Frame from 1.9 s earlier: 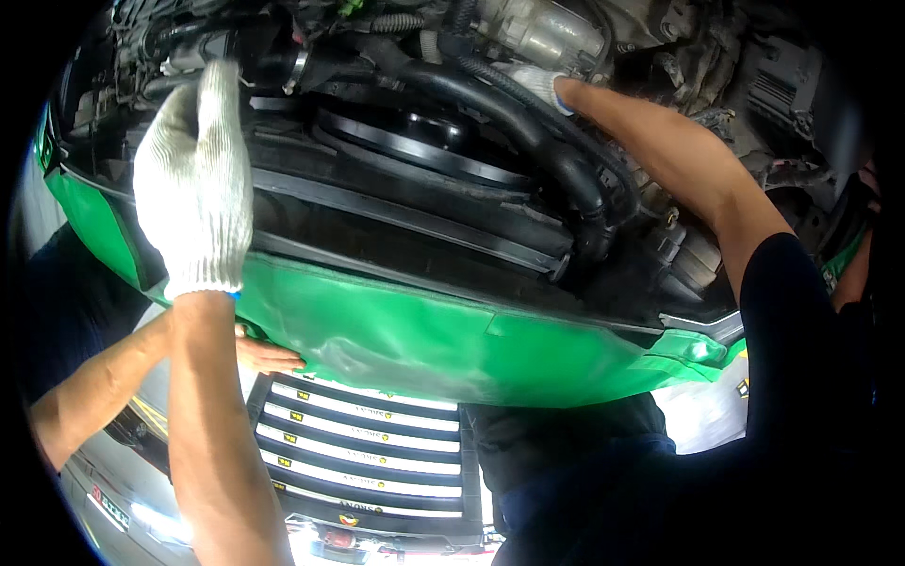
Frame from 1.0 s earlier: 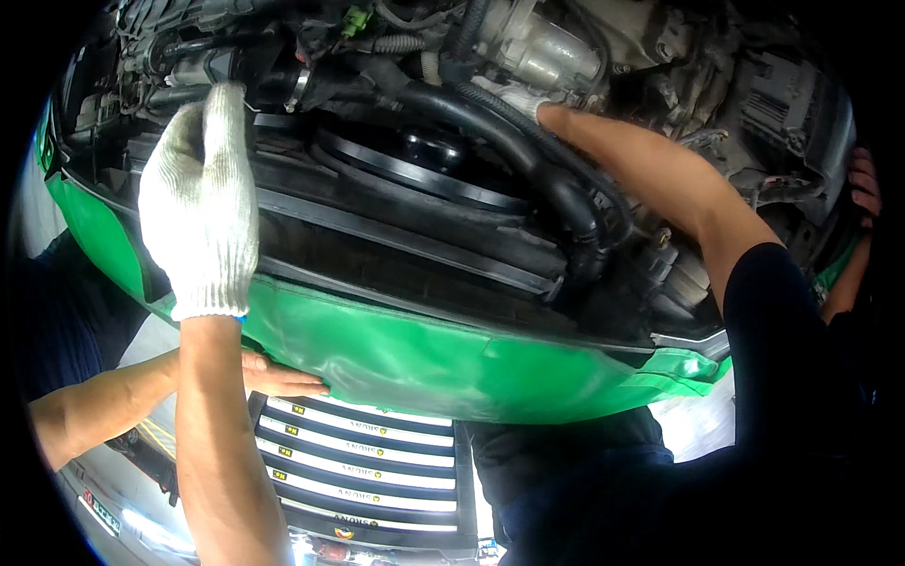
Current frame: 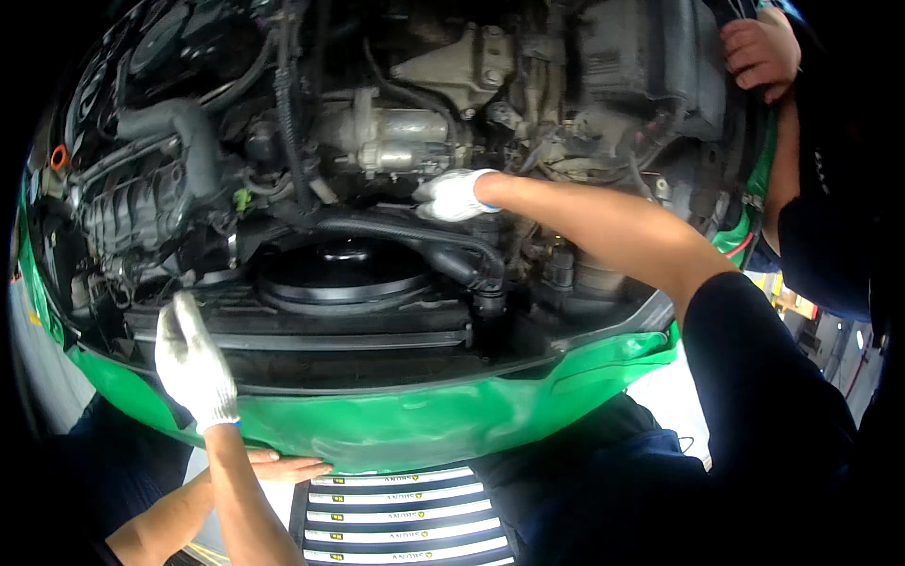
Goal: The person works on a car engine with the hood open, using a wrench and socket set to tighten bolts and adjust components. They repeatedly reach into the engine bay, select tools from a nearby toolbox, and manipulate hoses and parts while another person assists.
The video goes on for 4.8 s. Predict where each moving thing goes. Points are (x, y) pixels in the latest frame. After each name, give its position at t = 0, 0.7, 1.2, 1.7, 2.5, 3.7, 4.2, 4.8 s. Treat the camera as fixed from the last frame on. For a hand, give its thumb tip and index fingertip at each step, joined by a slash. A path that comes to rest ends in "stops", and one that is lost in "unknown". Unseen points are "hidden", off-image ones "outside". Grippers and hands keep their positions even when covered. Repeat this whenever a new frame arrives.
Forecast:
left hand: (180, 295)/(185, 300) (177, 300)/(188, 304) (183, 306)/(195, 315) (178, 303)/(178, 302) (148, 300)/(147, 300) (350, 535)/(305, 522) outside outside
right hand: (421, 211)/(420, 202) (373, 202)/(380, 198) (370, 203)/(379, 204) (433, 223)/(440, 224) (599, 326)/(597, 296) (579, 223)/(578, 194) (558, 273)/(547, 233) (569, 456)/(563, 432)

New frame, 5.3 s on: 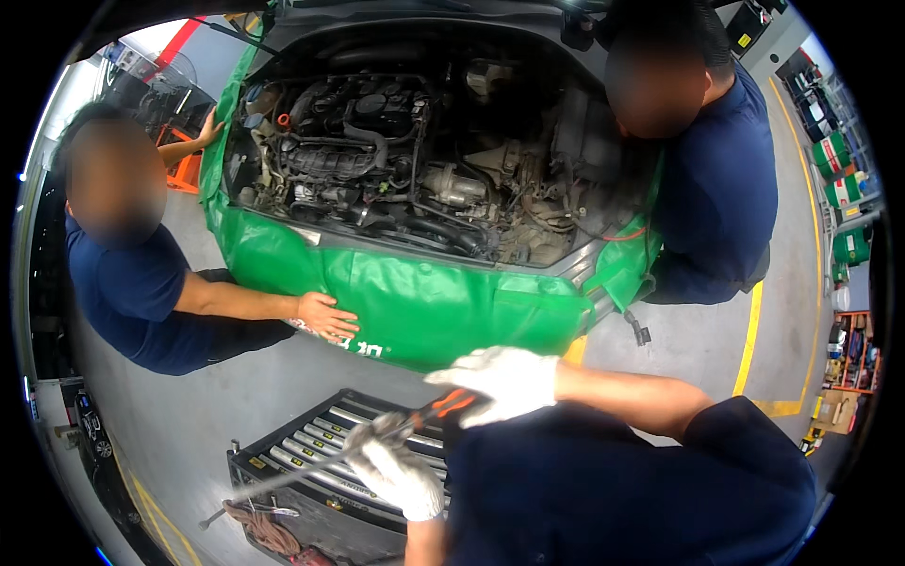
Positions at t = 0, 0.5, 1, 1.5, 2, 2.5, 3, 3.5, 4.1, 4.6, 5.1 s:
long screwdriver with orange and black handle: (353, 450) (520, 257) (459, 194) hidden hidden hidden hidden hidden hidden hidden hidden
left hand: (362, 444)/(364, 423) (369, 227)/(355, 226) (339, 228)/(309, 240) (342, 232)/(310, 232) (343, 232)/(311, 235) (345, 226)/(316, 240) (344, 233)/(311, 233) (344, 234)/(311, 234) (343, 234)/(310, 234) (336, 236)/(307, 242) (333, 231)/(307, 243)
right hand: (469, 424)/(433, 378) (589, 329)/(587, 299) (501, 218)/(502, 205) (470, 217)/(475, 216) (468, 233)/(468, 228) (468, 223)/(472, 224) (468, 222)/(471, 221) (467, 234)/(467, 231) (479, 211)/(480, 213) (480, 221)/(481, 222) (467, 221)/(469, 224)

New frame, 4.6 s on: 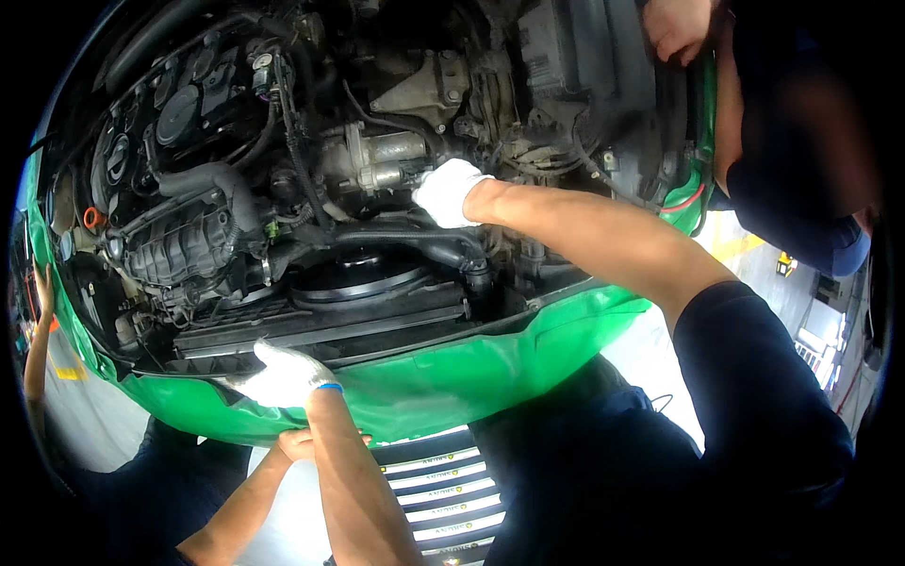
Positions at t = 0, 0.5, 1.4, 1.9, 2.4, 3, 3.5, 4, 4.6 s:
long screwdriver with orange and black handle: hidden hidden hidden (538, 218) (553, 228) (562, 227) (547, 455) outside (526, 561)
left hand: (256, 348)/(228, 379) (247, 345)/(229, 375) (246, 339)/(229, 372) (237, 342)/(234, 354) (224, 348)/(247, 350) (253, 389)/(248, 366) (551, 534)/(542, 524) outside (529, 556)/(528, 553)
right hand: (436, 206)/(436, 202) (416, 211)/(417, 210) (444, 203)/(441, 200) (588, 258)/(580, 225) (607, 283)/(610, 249) (603, 264)/(611, 239) (631, 443)/(619, 411) outside (603, 389)/(595, 372)

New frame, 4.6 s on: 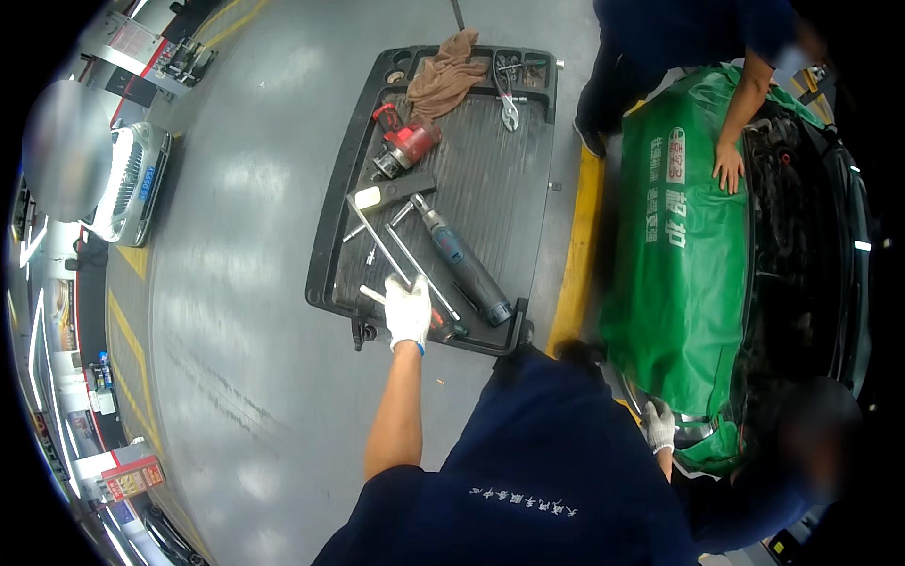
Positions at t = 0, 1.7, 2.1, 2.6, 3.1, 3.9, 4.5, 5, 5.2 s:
left hand: (422, 277)/(404, 275) (511, 171)/(507, 133) (511, 164)/(510, 125) (514, 170)/(507, 134) (510, 180)/(498, 149) (507, 178)/(495, 157) (514, 170)/(505, 154) (512, 173)/(502, 162) (513, 172)/(504, 162)
right hand: (648, 403)/(649, 399) (728, 334)/(741, 333) (725, 331)/(738, 329) (724, 334)/(737, 330) (726, 341)/(737, 335) (724, 334)/(734, 331) stops

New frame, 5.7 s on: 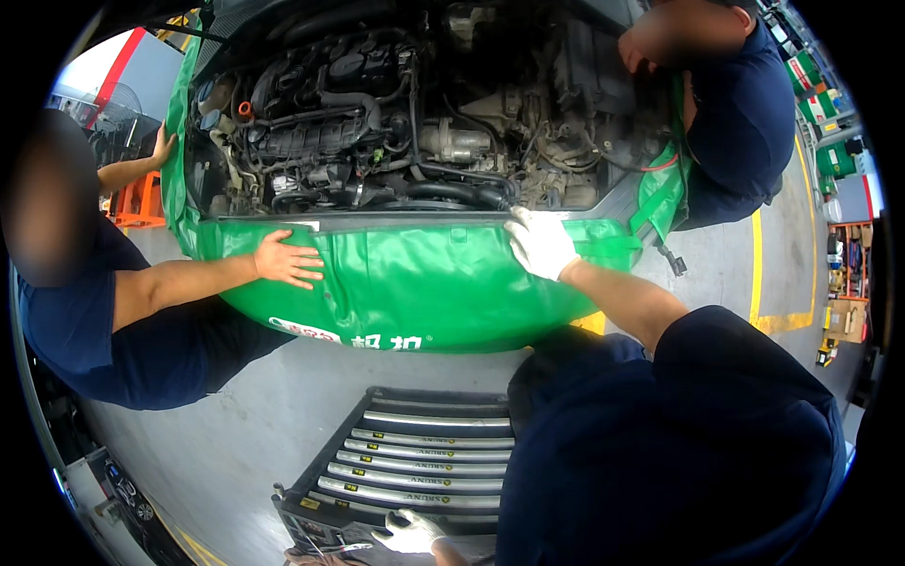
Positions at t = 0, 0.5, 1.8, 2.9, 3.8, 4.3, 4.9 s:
tool cart wrench drawer with silver handle: (421, 463) (421, 463) (421, 463) (428, 462) (398, 415) stops
right hand: (514, 241)/(509, 224) (513, 242)/(509, 224) (498, 268)/(486, 254) (343, 458)/(352, 449) (374, 451)/(378, 447) stops

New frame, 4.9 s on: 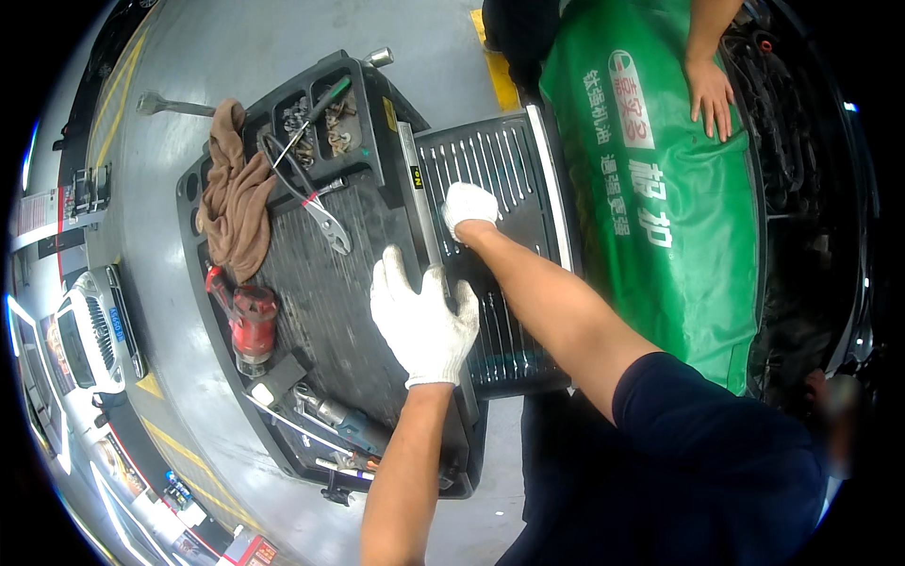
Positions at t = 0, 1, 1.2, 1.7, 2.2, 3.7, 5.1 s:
silver combination wrench: (455, 181) (576, 196) (537, 227) (715, 269) (786, 292) hidden hidden
tool cart wrench drawer with silver handle: (560, 233) (546, 248) (522, 242) (471, 257) stops
left hand: (453, 287)/(434, 268) (446, 284)/(430, 269) (441, 281)/(426, 264) (422, 264)/(407, 242) (753, 203)/(757, 197) (749, 199)/(747, 196) (746, 196)/(741, 190)
right hand: (454, 199)/(454, 200) (563, 209)/(568, 201) (537, 238)/(543, 238) (714, 276)/(696, 272) (786, 283)/(783, 278) (776, 244)/(775, 246) (753, 240)/(748, 240)

